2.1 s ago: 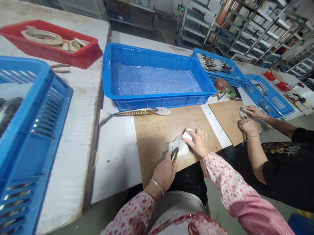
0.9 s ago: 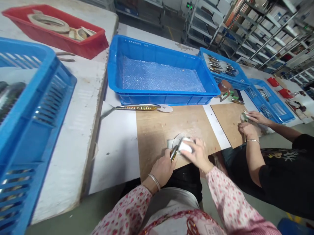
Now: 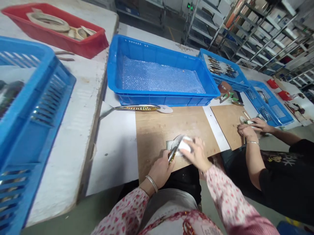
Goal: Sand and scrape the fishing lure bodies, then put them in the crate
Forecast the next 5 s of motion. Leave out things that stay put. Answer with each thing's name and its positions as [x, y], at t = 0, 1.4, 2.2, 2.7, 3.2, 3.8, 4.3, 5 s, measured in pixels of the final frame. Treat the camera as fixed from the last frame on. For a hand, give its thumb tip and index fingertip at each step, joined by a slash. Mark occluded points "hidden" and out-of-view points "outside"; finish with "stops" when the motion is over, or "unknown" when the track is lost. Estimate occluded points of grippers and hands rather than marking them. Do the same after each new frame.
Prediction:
gold striped fishing lure with clear lip: [172, 156] [169, 155] [168, 155] [170, 156] [168, 158] [153, 153] stops
white sanding block: [185, 144] [187, 143] [192, 140] [186, 143] [193, 134] [176, 139] [190, 136] [181, 133]
left hand: [173, 159]/[172, 154] [173, 158]/[171, 153] [173, 158]/[170, 153] [171, 160]/[170, 154] [169, 161]/[169, 153] [159, 152]/[161, 149] stops
right hand: [181, 146]/[184, 138] [184, 150]/[186, 139] [187, 148]/[190, 136] [183, 147]/[183, 137] [190, 136]/[192, 128] [175, 145]/[175, 136] [180, 141]/[182, 132] [175, 138]/[176, 129]

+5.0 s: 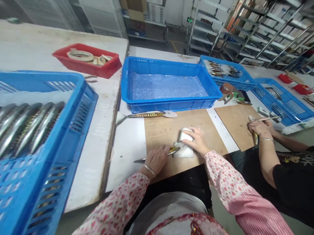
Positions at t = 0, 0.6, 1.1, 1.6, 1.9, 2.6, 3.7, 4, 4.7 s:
gold striped fishing lure with clear lip: [162, 155] [174, 152] [177, 153] [176, 154] [177, 154] [175, 156] [164, 153] [163, 152] [163, 151]
white sanding block: [186, 136] [188, 147] [195, 141] [187, 146] [188, 142] [190, 141] [189, 147] [185, 147] [183, 147]
left hand: [167, 153]/[168, 149] [171, 159]/[175, 149] [174, 165]/[176, 150] [175, 162]/[175, 152] [176, 159]/[175, 152] [172, 164]/[176, 153] [175, 155]/[175, 152] [174, 154]/[176, 149] [173, 154]/[174, 150]
right hand: [180, 140]/[181, 132] [186, 148]/[189, 140] [191, 146]/[192, 139] [187, 145]/[188, 137] [187, 145]/[188, 137] [190, 140]/[191, 134] [187, 154]/[187, 143] [187, 156]/[187, 144] [183, 156]/[184, 143]

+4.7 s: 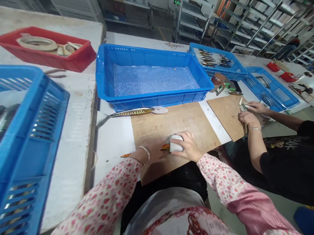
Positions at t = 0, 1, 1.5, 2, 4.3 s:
white sanding block: [176, 144] [180, 137] [190, 138] [176, 138] [184, 151]
left hand: [165, 152]/[167, 147] [158, 156]/[163, 150] [162, 151]/[164, 149] [166, 151]/[163, 149] unknown
right hand: [176, 153]/[176, 140] [176, 145]/[175, 135] [181, 143]/[180, 134] [178, 148]/[178, 137] [186, 161]/[181, 150]

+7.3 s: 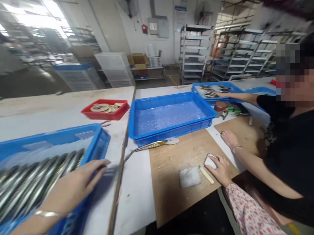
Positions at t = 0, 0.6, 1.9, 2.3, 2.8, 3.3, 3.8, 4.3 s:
gold striped fishing lure with clear lip: [154, 145] [157, 153] [181, 183] stops
white sanding block: [211, 162] [211, 160] [205, 159] [196, 165] [194, 173] [195, 165] [195, 164] [194, 172]
left hand: [105, 170]/[112, 165] [163, 153]/[162, 150] [183, 188]/[182, 184] [185, 186]/[182, 184] stops
right hand: [208, 164]/[210, 157] [207, 164]/[210, 157] [204, 156]/[206, 151] [192, 170]/[194, 162] [191, 174]/[191, 165] [191, 169]/[193, 162] stops

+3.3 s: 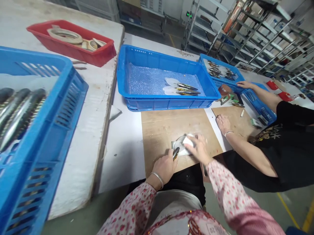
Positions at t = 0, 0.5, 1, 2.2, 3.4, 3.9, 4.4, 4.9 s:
gold striped fishing lure with clear lip: [175, 153] [175, 153] [175, 155] [174, 154] [161, 168] [160, 163] [158, 158] [160, 152]
white sanding block: [188, 141] [189, 140] [186, 147] [188, 140] hidden hidden [189, 140] [185, 140]
left hand: [176, 158]/[173, 156] [176, 158]/[173, 156] [177, 158]/[174, 156] [176, 158]/[172, 156] [178, 167]/[177, 162] [172, 164]/[174, 162] [169, 154]/[170, 152] [167, 150]/[167, 148]

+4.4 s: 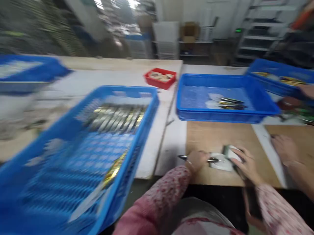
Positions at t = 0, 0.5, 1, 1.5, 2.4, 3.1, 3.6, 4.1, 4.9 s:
white sanding block: [233, 153] [227, 152] [237, 155] [220, 149] [228, 151] [229, 152] [226, 151] [228, 153] [248, 146]
left hand: [209, 160]/[210, 160] [207, 156]/[207, 155] stops
right hand: [224, 148]/[226, 145] [224, 158]/[227, 149] [225, 157]/[226, 149] [219, 157]/[221, 147] [222, 156]/[223, 148] [223, 156]/[225, 149] [221, 159]/[224, 149] [222, 159]/[223, 149] [247, 147]/[251, 146]

